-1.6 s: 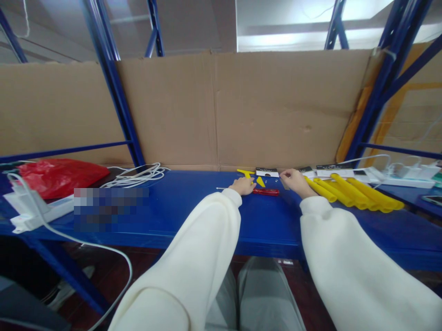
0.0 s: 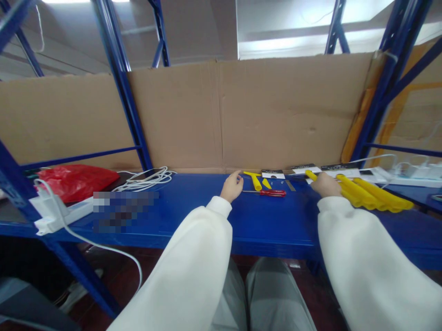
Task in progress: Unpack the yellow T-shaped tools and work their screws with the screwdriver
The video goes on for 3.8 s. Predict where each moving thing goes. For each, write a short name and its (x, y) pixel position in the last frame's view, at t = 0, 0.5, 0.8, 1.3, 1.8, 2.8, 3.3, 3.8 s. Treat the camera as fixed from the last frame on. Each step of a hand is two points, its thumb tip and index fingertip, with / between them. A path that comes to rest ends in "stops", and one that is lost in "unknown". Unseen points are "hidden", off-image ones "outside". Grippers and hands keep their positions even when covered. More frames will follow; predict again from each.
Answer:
yellow T-shaped scraper: (314, 177) (246, 169) (249, 174) (242, 176) (232, 171) (226, 180) (230, 181) (231, 182)
black and white packaging card: (305, 168) (231, 160) (246, 165) (241, 167) (241, 167) (267, 169) (271, 173) (272, 174)
left hand: (242, 178)/(242, 171) (234, 168)/(232, 165) (242, 170)/(243, 165) (233, 164)/(236, 167) (222, 158)/(232, 162) (227, 174)/(225, 170) (232, 174)/(234, 172) (233, 176)/(235, 173)
right hand: (310, 183)/(314, 179) (251, 174)/(247, 162) (251, 180)/(251, 162) (250, 170)/(255, 174) (250, 170)/(257, 176) (277, 167)/(280, 166) (276, 168)/(278, 166) (276, 174)/(277, 169)

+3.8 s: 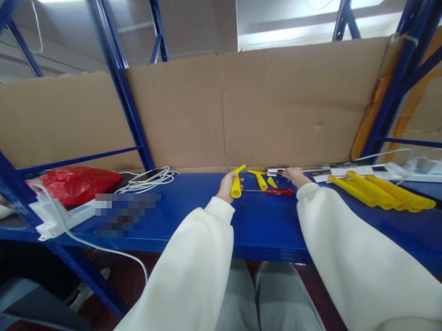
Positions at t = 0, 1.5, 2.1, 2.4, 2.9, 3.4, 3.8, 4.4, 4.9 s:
yellow T-shaped scraper: (236, 183) (236, 183) (234, 184) (234, 184) (233, 189) (236, 193) stops
red-handled screwdriver: (271, 192) (271, 192) (271, 192) (272, 192) (275, 187) (291, 175) stops
left hand: (237, 175)/(239, 172) (237, 175)/(240, 170) (239, 172)/(237, 174) (239, 174)/(238, 175) (239, 181)/(238, 178) (245, 189)/(245, 185) (243, 188)/(245, 185) stops

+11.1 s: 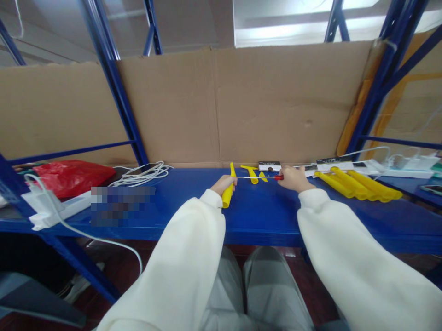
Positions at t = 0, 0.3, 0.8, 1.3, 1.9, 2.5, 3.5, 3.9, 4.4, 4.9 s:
yellow T-shaped scraper: (229, 188) (229, 188) (229, 188) (230, 188) (233, 188) (239, 192) stops
red-handled screwdriver: (279, 177) (280, 177) (280, 177) (269, 185) (265, 189) stops
left hand: (235, 185)/(237, 182) (236, 185)/(237, 182) (236, 185)/(237, 182) (236, 185)/(238, 182) (241, 184)/(244, 180) (247, 189)/(252, 184) (247, 189)/(249, 185) (246, 188)/(249, 183) (247, 186)/(250, 181) (250, 186)/(255, 180)
right hand: (281, 178)/(279, 177) (282, 177)/(280, 173) (283, 178)/(281, 178) (270, 188)/(270, 187) (261, 180)/(258, 179) (256, 179)/(254, 181) (259, 178)/(257, 180) (284, 177)/(281, 179) stops

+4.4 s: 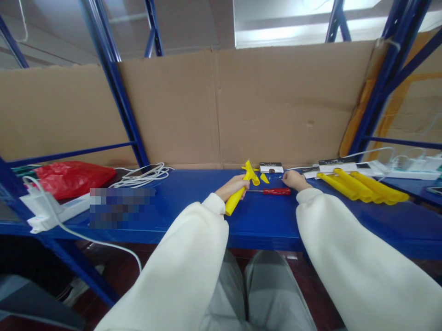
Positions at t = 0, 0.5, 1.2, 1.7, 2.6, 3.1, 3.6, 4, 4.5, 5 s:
yellow T-shaped scraper: (239, 192) (241, 192) (265, 184) (227, 182) (225, 190) stops
red-handled screwdriver: (269, 191) (269, 191) (269, 191) (269, 191) (269, 191) (269, 191) (269, 191) (264, 186) (269, 182) (272, 175)
left hand: (248, 188)/(251, 183) (251, 188)/(256, 182) (274, 176)/(274, 175) (235, 172)/(237, 170) (231, 180)/(228, 174) (232, 180)/(229, 173) (232, 181)/(227, 173) (230, 180)/(223, 172) (225, 180)/(220, 171) (230, 182)/(228, 171)
right hand: (284, 179)/(281, 181) (283, 177)/(282, 179) (282, 176)/(279, 177) (276, 181)/(267, 183) (271, 176)/(266, 177) (271, 175)/(269, 176) (271, 176)/(268, 178) (265, 185)/(265, 186) (270, 184)/(267, 182) (270, 177)/(268, 175)

